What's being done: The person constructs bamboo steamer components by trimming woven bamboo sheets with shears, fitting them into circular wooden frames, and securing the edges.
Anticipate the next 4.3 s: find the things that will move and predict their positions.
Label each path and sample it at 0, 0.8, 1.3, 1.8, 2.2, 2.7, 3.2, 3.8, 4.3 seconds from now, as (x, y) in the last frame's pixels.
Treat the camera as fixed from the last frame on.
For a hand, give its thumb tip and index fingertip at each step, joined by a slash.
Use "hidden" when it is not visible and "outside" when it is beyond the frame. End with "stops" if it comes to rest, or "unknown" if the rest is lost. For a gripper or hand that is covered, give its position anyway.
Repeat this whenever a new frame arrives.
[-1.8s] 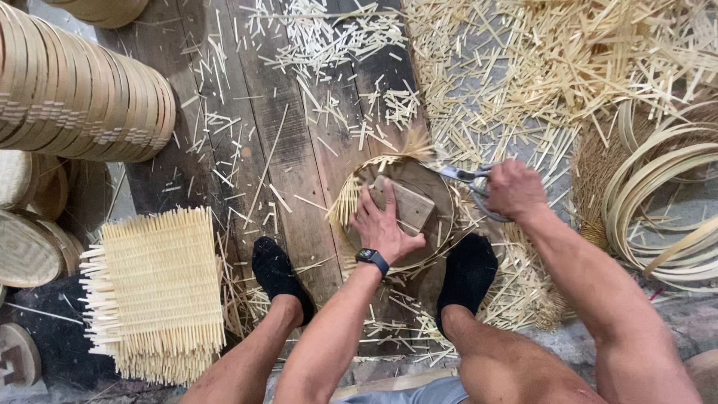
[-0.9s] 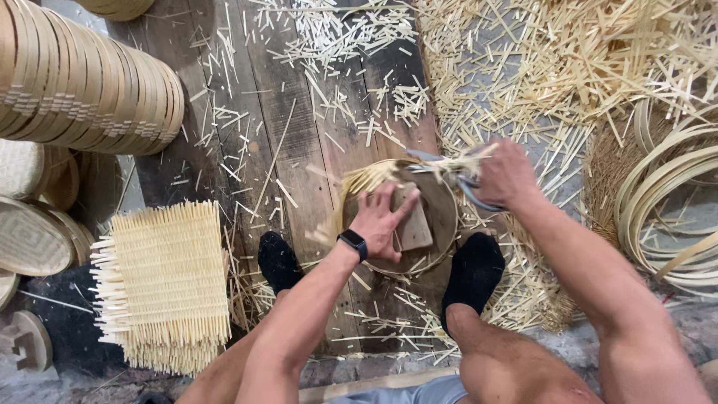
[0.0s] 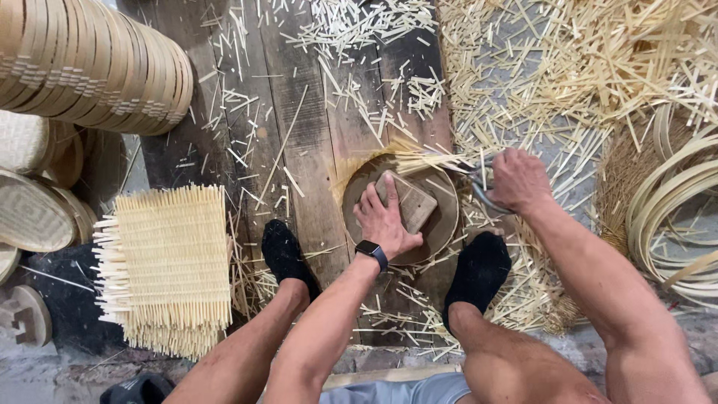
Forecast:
large metal shears: (476, 180) (469, 177) (464, 177) (472, 175) (473, 172) (561, 148) stops
left hand: (419, 238)/(384, 173) (428, 218)/(382, 173) (421, 246)/(421, 185) (415, 255)/(416, 186) (425, 251)/(419, 185) (411, 167)/(402, 156) (416, 157)/(413, 159) (357, 208)/(351, 205) (372, 237)/(376, 237)
right hand: (478, 183)/(506, 173) (473, 184)/(500, 167) (476, 179)/(493, 165) (485, 187)/(509, 183) (478, 179)/(500, 183) (507, 192)/(512, 180) (455, 199)/(464, 202) (455, 216)/(462, 219) (448, 232)/(450, 239)

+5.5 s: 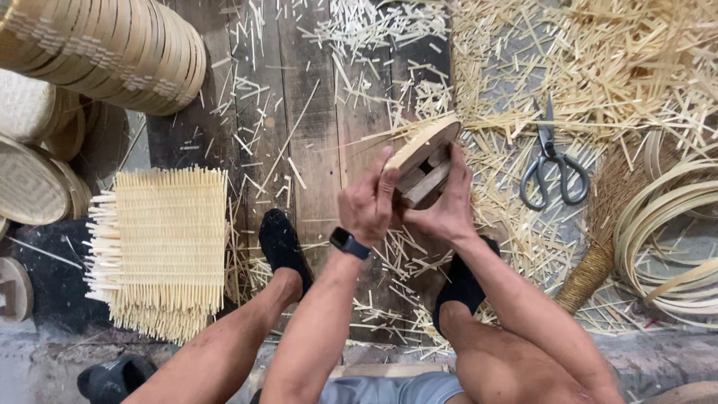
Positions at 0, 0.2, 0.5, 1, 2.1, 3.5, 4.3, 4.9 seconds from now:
round wooden mold with block handle: (425, 166) (426, 166) (435, 197) (497, 207) (401, 186) hidden hidden hidden
round woven bamboo tray: (420, 148) (421, 145) (367, 180) (297, 63) outside stops
woven bamboo sheet: (160, 239) (160, 239) (160, 239) (160, 239) (145, 252) (403, 181) (400, 172) (410, 165)
left hand: (391, 173)/(390, 146) (385, 160)/(386, 142) (322, 173)/(327, 167) (299, 157)/(305, 155) (193, 222)/(181, 211) (348, 205)/(329, 187) (344, 189)/(313, 174) (404, 239)/(424, 182)
right hand: (401, 211)/(459, 142) (402, 208)/(462, 145) (441, 239)/(480, 161) (497, 245)/(540, 179) (469, 215)/(461, 217) (467, 195)/(473, 188) (462, 189)/(470, 184) (637, 205)/(654, 203)

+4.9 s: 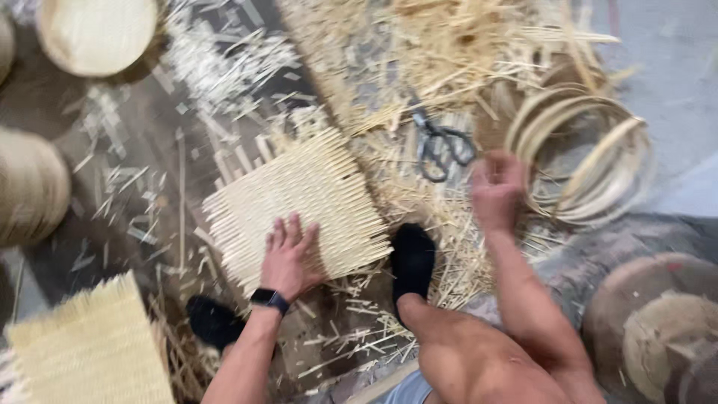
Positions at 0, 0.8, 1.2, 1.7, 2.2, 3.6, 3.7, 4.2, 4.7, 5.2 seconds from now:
thin bamboo hoop: hidden (385, 141) (369, 290) (331, 250) (303, 211) (309, 213) (308, 213) (311, 212) (310, 219) (316, 211)
left hand: (323, 278)/(317, 220) (273, 173)/(297, 158) (257, 230)/(301, 252) (240, 241)/(257, 229) (174, 219)/(191, 242) (258, 240)/(250, 238) (256, 241)/(249, 239) (259, 240)/(253, 239) (255, 241)/(253, 240) (275, 169)/(275, 165)
right hand: (479, 169)/(490, 163) (402, 273)/(375, 248) (292, 254)/(294, 234) (312, 189)/(312, 171) (378, 147)/(355, 181) (353, 191)/(358, 182) (350, 189)/(355, 182) (355, 188)/(361, 180) (351, 195)/(356, 183) (302, 271)/(284, 242)

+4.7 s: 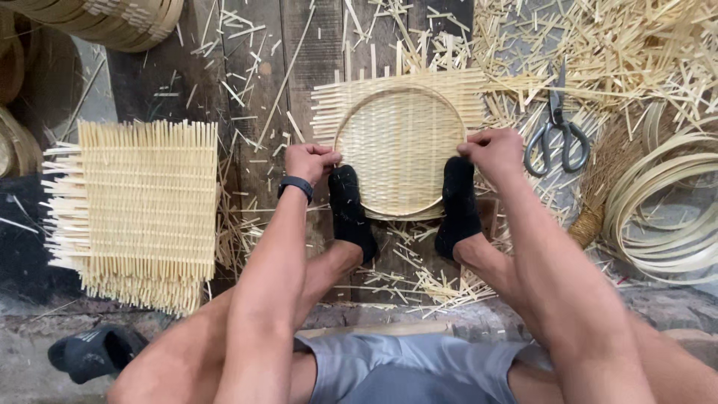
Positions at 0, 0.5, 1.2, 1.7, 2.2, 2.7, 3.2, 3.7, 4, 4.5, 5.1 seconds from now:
large metal shears: (556, 125) (556, 125) (556, 125) (556, 125) (556, 125) (556, 125) (556, 125) (545, 147) (524, 178) (527, 186) (504, 161)
round wooden mold with block handle: hidden hidden hidden hidden hidden hidden hidden (405, 163) (401, 157) (414, 150) (417, 158)
woven bamboo sheet: (398, 146) (413, 138) (405, 145) (395, 152) (409, 144) (407, 153) (415, 110) (407, 160) (401, 155) (414, 149) (417, 157)
thin bamboo hoop: (399, 151) (414, 147) (404, 152) (394, 155) (408, 146) (407, 154) (415, 110) (407, 162) (401, 156) (414, 149) (417, 157)
left hand: (339, 149)/(334, 147) (401, 84)/(399, 79) (400, 81)/(392, 91) (392, 85)/(381, 98) (341, 98)/(331, 91) (343, 105)/(342, 122) (394, 95)/(370, 95) (370, 202)/(368, 185) (433, 163)/(379, 119) (433, 177)/(435, 111) (444, 191)/(419, 120)
right hand: (460, 147)/(470, 138) (374, 200)/(375, 163) (415, 84)/(414, 84) (429, 79)/(430, 110) (354, 94)/(370, 95) (354, 92)/(372, 99) (683, 127)/(684, 138) (529, 173)/(553, 160) (518, 194)/(520, 191) (511, 202)/(521, 204) (497, 174)/(516, 161)

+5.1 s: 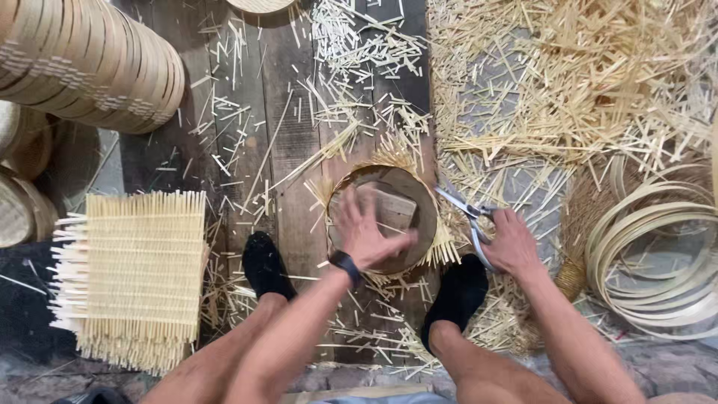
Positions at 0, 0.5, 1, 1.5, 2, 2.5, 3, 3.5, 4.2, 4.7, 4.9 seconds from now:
large metal shears: (475, 218) (458, 198) (451, 197) (457, 194) (457, 195) (441, 194) (444, 193) (456, 196) (446, 191) (447, 193) (430, 189)
left hand: (412, 249)/(379, 183) (417, 237)/(380, 183) (397, 251)/(398, 185) (417, 230)/(363, 183) (413, 247)/(379, 183) (389, 263)/(399, 192) (403, 256)/(383, 185) (397, 258)/(385, 187) (401, 262)/(370, 189) (397, 257)/(378, 189) (392, 268)/(391, 197)
right hand: (470, 231)/(492, 217) (459, 208)/(489, 203) (476, 201)/(483, 206) (465, 203)/(486, 193) (457, 202)/(478, 182) (460, 195)/(472, 196) (472, 198)/(481, 201) (455, 202)/(477, 187) (462, 193)/(474, 190) (458, 201)/(479, 193) (443, 197)/(464, 189)

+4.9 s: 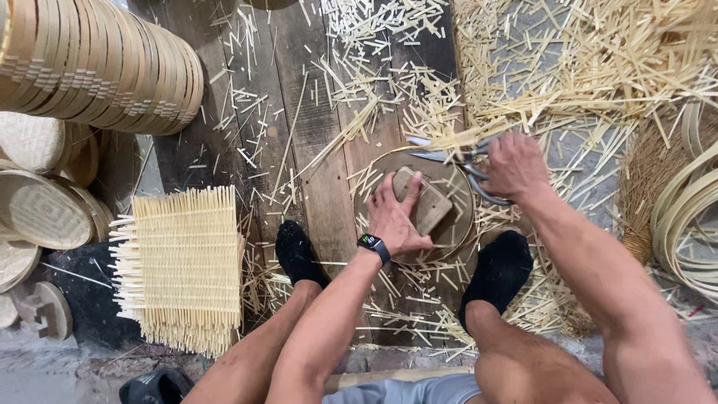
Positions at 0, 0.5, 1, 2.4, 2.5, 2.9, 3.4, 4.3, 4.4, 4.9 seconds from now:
large metal shears: (464, 159) (478, 173) (481, 170) (552, 151) stops
round wooden mold with block handle: (414, 205) (411, 209) (409, 216) (418, 218) (418, 218) (421, 200) (422, 185) (456, 154) (455, 162) (556, 208)
woven bamboo sheet: (414, 205) (411, 209) (409, 216) (419, 219) (417, 217) (421, 201) (422, 186) (452, 135) (428, 149) (377, 150)
thin bamboo hoop: (414, 205) (411, 209) (409, 216) (419, 219) (417, 217) (421, 201) (422, 186) (452, 135) (428, 149) (377, 150)
left hand: (426, 247)/(420, 174) (428, 244)/(424, 178) (407, 260)/(443, 202) (367, 207)/(363, 204) (367, 204)/(363, 201) (365, 211)/(370, 212) (393, 225)/(395, 226) (416, 163)/(416, 142) (383, 157)/(390, 141) (334, 185)/(332, 172)
right hand: (480, 167)/(503, 156) (488, 183)/(517, 186) (496, 180)/(516, 183) (520, 178)/(527, 155) (482, 209)/(495, 194) (481, 208)/(475, 210) (466, 211)/(470, 220) (452, 178)/(466, 152) (460, 187)/(462, 158) (588, 230)/(561, 207)

